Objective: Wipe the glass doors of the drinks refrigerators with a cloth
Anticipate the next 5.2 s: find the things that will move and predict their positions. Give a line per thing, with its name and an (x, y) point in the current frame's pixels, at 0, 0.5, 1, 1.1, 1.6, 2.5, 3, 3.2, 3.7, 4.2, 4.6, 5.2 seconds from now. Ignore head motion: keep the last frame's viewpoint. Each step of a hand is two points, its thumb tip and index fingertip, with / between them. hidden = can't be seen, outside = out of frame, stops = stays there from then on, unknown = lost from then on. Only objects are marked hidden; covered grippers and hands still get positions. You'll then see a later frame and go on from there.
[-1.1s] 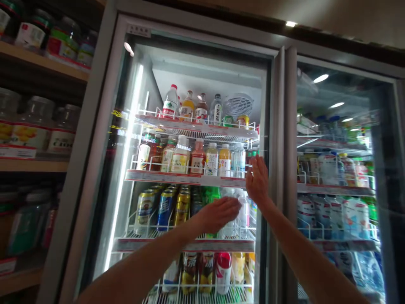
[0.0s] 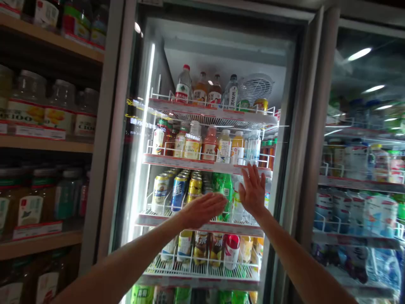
small white cloth: (220, 198) (178, 165) (178, 174) (179, 181) (135, 160) (167, 174) (160, 163) (153, 154) (175, 158) (147, 145) (144, 142) (177, 150)
left hand: (214, 207)/(225, 200) (182, 186)/(189, 175) (176, 188)/(184, 178) (173, 190)/(182, 180) (152, 180)/(149, 166) (164, 184)/(166, 170) (164, 175)/(167, 161) (164, 170)/(164, 156) (172, 166)/(175, 153) (161, 161)/(161, 148) (161, 159)/(161, 145) (175, 158)/(178, 145)
right hand: (241, 183)/(243, 167) (214, 182)/(213, 166) (204, 184)/(201, 169) (205, 184)/(201, 169) (205, 184)/(201, 169) (205, 184)/(201, 169) (206, 184)/(201, 169) (205, 184)/(201, 169) (212, 177)/(212, 161) stops

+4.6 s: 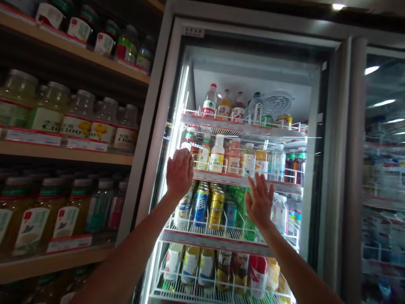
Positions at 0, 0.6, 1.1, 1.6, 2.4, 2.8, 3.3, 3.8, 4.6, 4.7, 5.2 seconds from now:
small white cloth: (184, 155) (214, 163) (194, 144) (179, 124) (209, 121) (212, 132) (224, 171) (224, 191) (203, 204) (192, 189) (173, 169)
left hand: (198, 171)/(200, 158) (212, 171)/(216, 158) (201, 158)/(202, 146) (195, 137)/(195, 127) (220, 138)/(222, 129) (222, 152)/(225, 141) (222, 188)/(230, 179) (215, 196)/(225, 189) (194, 210)/(205, 202) (191, 203)/(200, 193) (184, 190)/(186, 176)
right hand: (247, 192)/(249, 176) (247, 192)/(249, 177) (247, 191)/(249, 175) (251, 171)/(252, 157) stops

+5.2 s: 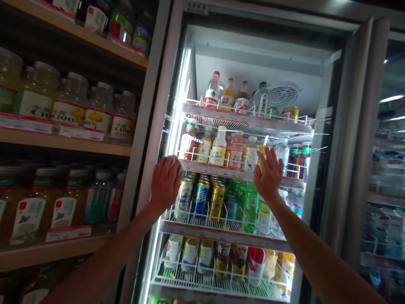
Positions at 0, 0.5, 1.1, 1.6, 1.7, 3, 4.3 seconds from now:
small white cloth: (173, 161) (187, 178) (188, 162) (195, 160) (201, 165) (195, 122) (238, 117)
left hand: (183, 183)/(186, 169) (189, 195)/(196, 182) (194, 182)/(199, 169) (199, 177)/(204, 164) (201, 177)/(208, 166) (205, 136)/(205, 124) (245, 137)/(247, 125)

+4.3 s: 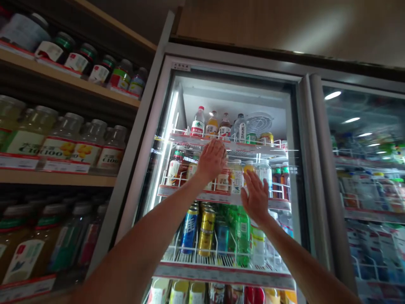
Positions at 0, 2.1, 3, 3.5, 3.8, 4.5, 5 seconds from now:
small white cloth: (218, 145) hidden (260, 216) (285, 222) (263, 222) (226, 223) (190, 241)
left hand: (226, 163)/(228, 152) (184, 206)/(182, 187) (185, 206)/(182, 188) (184, 208)/(181, 190) (184, 209)/(181, 191) (184, 210)/(181, 192) (171, 232)/(175, 214)

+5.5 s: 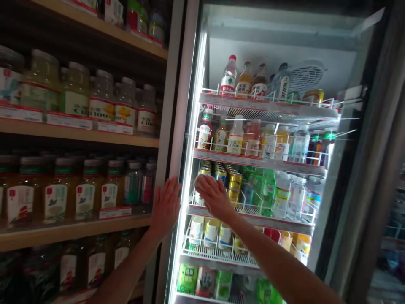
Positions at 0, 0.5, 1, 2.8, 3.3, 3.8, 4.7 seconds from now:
small white cloth: (201, 181) (189, 165) (203, 146) (324, 137) (343, 118) (325, 103) (321, 87)
left hand: (177, 198)/(182, 184) (173, 191)/(173, 176) (180, 171)/(179, 155) (221, 141)/(215, 123) (221, 141)/(216, 122) (250, 127)/(251, 109) (236, 114)/(230, 98)
right hand: (202, 197)/(194, 188) (190, 186)/(182, 177) (203, 166)/(196, 154) (317, 148)/(315, 135) (325, 129)/(326, 115) (313, 117)/(313, 102) (305, 98)/(306, 82)

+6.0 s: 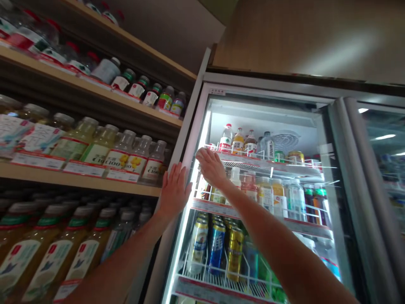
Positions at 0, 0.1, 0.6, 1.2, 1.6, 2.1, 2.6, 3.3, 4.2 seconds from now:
small white cloth: (201, 155) (193, 171) (212, 193) (253, 174) (267, 180) (262, 202) (284, 197) (308, 213) hidden
left hand: (190, 182)/(186, 167) (186, 186)/(183, 170) (200, 194)/(197, 177) (229, 208)/(226, 190) (229, 208)/(227, 191) (229, 208)/(227, 191) (229, 208)/(227, 190) (230, 212)/(229, 193) (233, 229)/(231, 210)
right hand: (202, 167)/(196, 158) (195, 185)/(187, 177) (219, 202)/(208, 192) (254, 190)/(247, 177) (265, 196)/(260, 181) (266, 214)/(257, 201) (283, 215)/(275, 199) (308, 231)/(300, 214) unknown

